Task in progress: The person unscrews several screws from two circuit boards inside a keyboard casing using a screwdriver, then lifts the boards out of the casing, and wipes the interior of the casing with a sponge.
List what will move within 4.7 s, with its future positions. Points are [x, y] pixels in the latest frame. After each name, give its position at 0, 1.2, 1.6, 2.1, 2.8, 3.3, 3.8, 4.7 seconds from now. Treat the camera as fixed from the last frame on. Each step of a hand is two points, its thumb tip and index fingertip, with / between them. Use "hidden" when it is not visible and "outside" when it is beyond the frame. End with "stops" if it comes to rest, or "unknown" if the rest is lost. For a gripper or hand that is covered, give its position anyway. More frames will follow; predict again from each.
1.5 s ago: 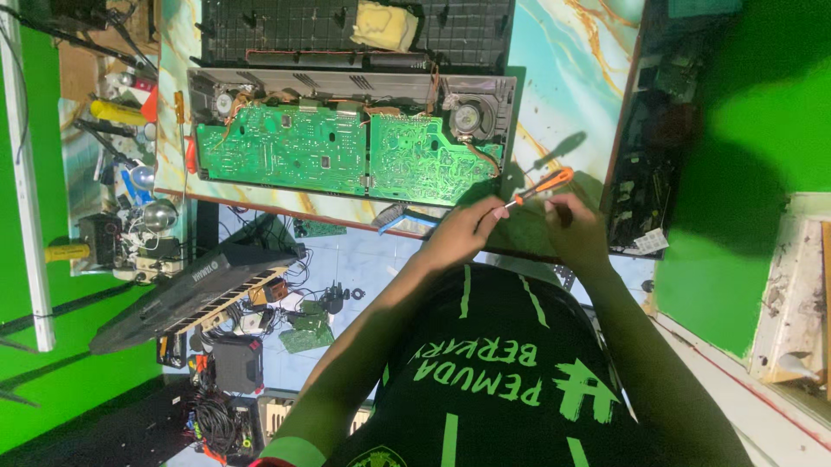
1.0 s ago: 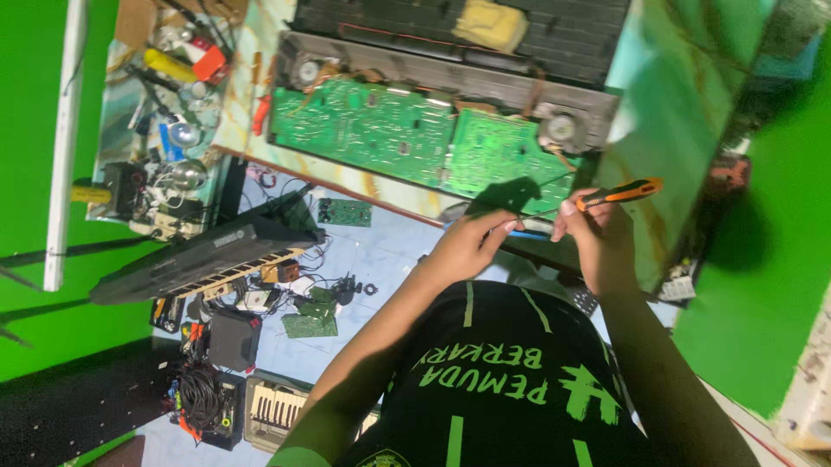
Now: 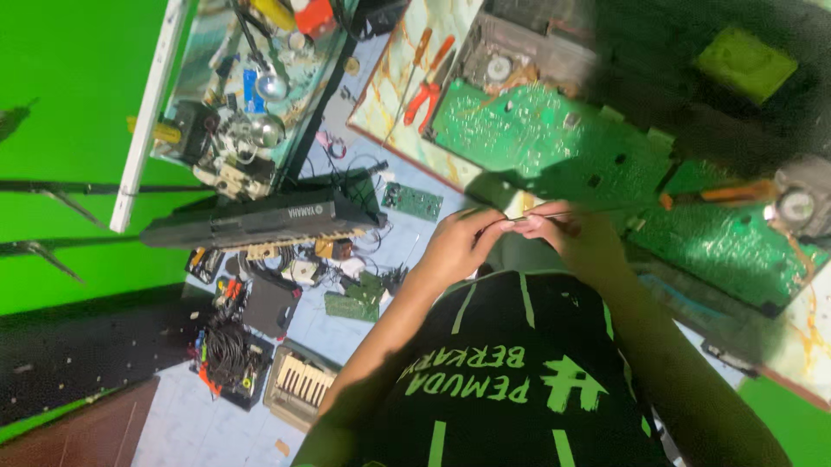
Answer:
orange and black screwdriver: [675, 200] [608, 168] [598, 173] [513, 160] [505, 80] [521, 53] [512, 43] [513, 37]
left hand: [502, 227]/[505, 221] [505, 107]/[515, 90] [514, 106]/[519, 89] [503, 90]/[537, 57] [501, 103]/[527, 79] [514, 82]/[535, 64] [513, 77]/[534, 55] [512, 80]/[526, 67]
right hand: [534, 225]/[529, 218] [531, 115]/[529, 117] [529, 117]/[531, 114] [510, 132]/[510, 135] [510, 76]/[529, 39] [509, 43]/outside [518, 24]/outside [500, 27]/outside

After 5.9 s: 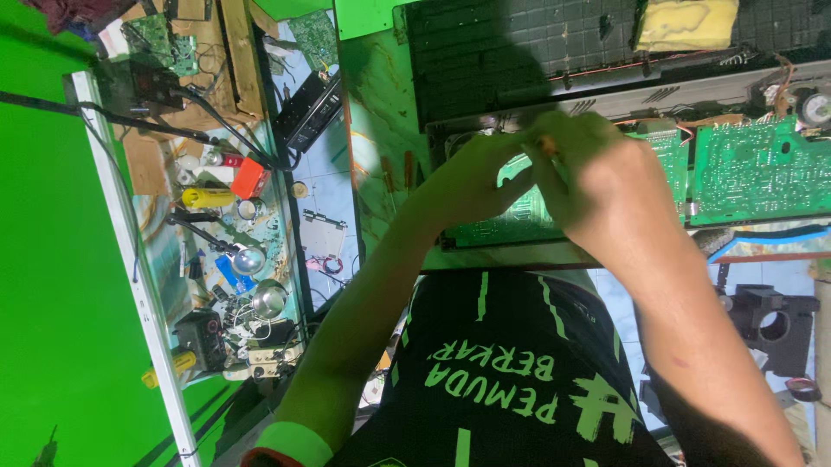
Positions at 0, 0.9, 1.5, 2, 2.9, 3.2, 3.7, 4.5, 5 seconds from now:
orange and black screwdriver: [544, 147] [560, 169] [582, 161] [584, 166] [662, 142] [753, 123] outside outside outside
left hand: [534, 177]/[547, 142] [547, 181]/[532, 166] [503, 186]/[500, 163] [500, 177]/[503, 175] [575, 211]/[577, 185] [646, 202]/[640, 188] [776, 208]/[764, 210] outside outside/[830, 134]
right hand: [529, 152]/[531, 124] [533, 193]/[530, 184] [536, 167]/[540, 173] [538, 173]/[544, 179] [568, 193]/[567, 216] [667, 230]/[675, 212] [797, 232]/[806, 216] outside outside

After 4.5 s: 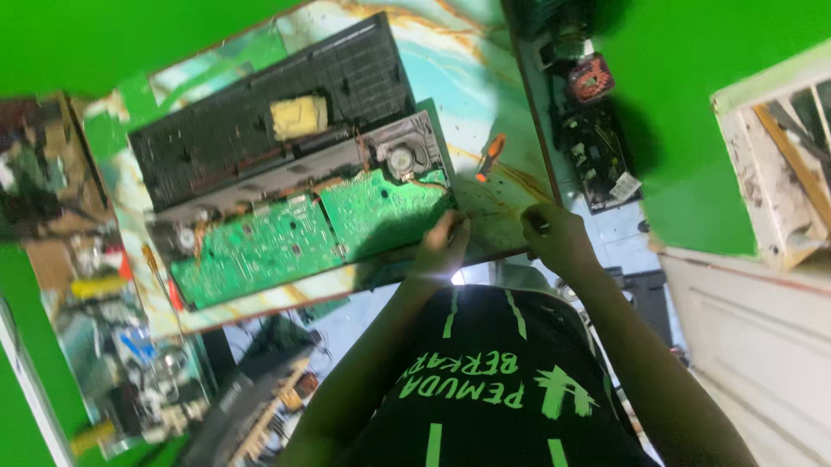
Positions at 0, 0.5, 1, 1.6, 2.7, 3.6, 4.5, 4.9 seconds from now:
orange and black screwdriver: [483, 170] [489, 179] [497, 206] [371, 288] [298, 238] [294, 236] [231, 260] [179, 283]
left hand: [467, 221]/[466, 217] [468, 229]/[465, 224] [467, 256]/[468, 248] [303, 360]/[305, 347] [234, 307]/[233, 293] [234, 253]/[230, 241] [168, 289]/[156, 254] [173, 286]/[172, 270]
right hand: [526, 225]/[527, 219] [520, 192]/[520, 188] [495, 246]/[491, 231] [340, 324]/[336, 316] [244, 292]/[241, 285] [242, 248]/[238, 243] [247, 264]/[246, 246] [188, 265]/[192, 238]

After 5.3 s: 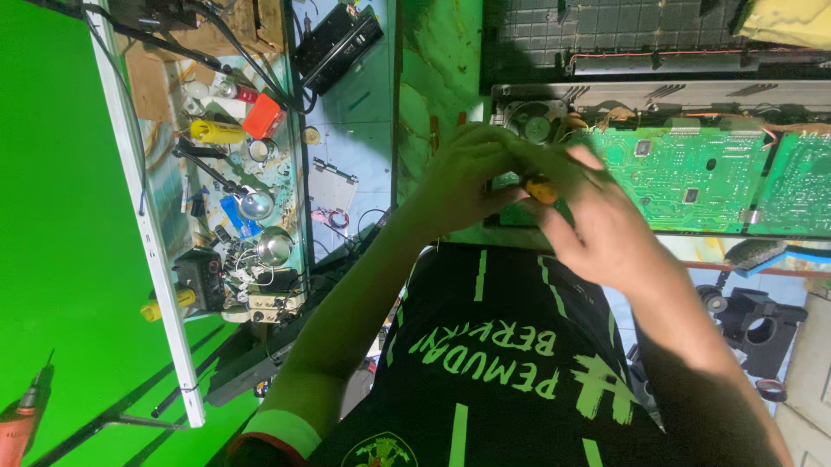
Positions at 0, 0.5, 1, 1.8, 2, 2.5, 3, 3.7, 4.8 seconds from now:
orange and black screwdriver: [538, 188] [553, 187] [542, 178] [540, 174] [533, 182] [552, 178] [558, 174] [584, 228] [580, 220]
left hand: [517, 191]/[526, 164] [537, 196]/[552, 164] [539, 195]/[542, 164] [535, 199]/[548, 163] [541, 192]/[557, 169] [542, 203]/[559, 165] [548, 192]/[560, 162] [500, 175]/[505, 162] [492, 197]/[493, 186]
right hand: [544, 204]/[528, 154] [539, 201]/[534, 152] [537, 189]/[556, 137] [536, 199]/[550, 160] [537, 219]/[554, 150] [549, 204]/[567, 166] [567, 194]/[579, 161] [532, 214]/[532, 206] [527, 208]/[526, 200]

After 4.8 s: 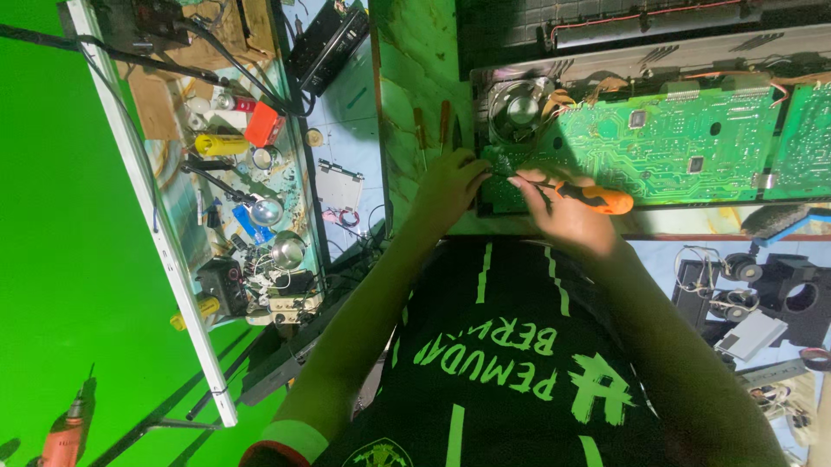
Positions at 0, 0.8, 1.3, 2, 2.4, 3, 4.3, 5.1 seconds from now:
orange and black screwdriver: [576, 193] [654, 157] [645, 178] outside outside outside outside outside
left hand: [487, 177]/[486, 164] [480, 165]/[484, 156] [543, 220]/[540, 207] [699, 288]/[686, 280] outside/[809, 301] outside outside outside
right hand: [518, 185]/[519, 176] [558, 164]/[543, 175] [566, 219]/[556, 229] [707, 311]/[715, 300] outside outside outside outside

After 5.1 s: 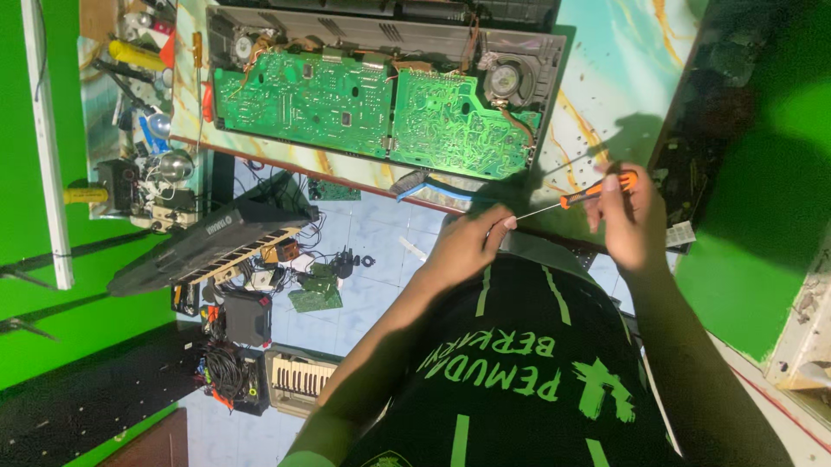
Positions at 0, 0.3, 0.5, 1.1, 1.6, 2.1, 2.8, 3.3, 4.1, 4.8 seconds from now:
orange and black screwdriver: [578, 197] [486, 183] [400, 177] [362, 93] [317, 94] [316, 110] [343, 165] stops
long green circuit board: [305, 104] [305, 104] [305, 104] [305, 104] [305, 104] [305, 104] [296, 114] [297, 107] [289, 102] [275, 83]
short green circuit board: [457, 127] [457, 127] [457, 127] [457, 127] [457, 127] [455, 127] [452, 133] [449, 126] [452, 126] [440, 107]
left hand: [512, 223]/[511, 221] [457, 220]/[453, 232] [400, 200]/[403, 223] [379, 141]/[384, 131] [351, 138]/[361, 140] [353, 157]/[347, 147] [352, 160]/[357, 142] [365, 163]/[359, 139] [354, 155]/[347, 128] [327, 133]/[331, 101]
right hand: [606, 178]/[599, 175] [524, 208]/[533, 183] [480, 185]/[489, 140] [443, 177]/[456, 111] [460, 129]/[479, 97] [477, 108]/[486, 93] [480, 119]/[486, 101] [463, 135]/[469, 114] [455, 171]/[440, 142] [451, 144]/[432, 113]

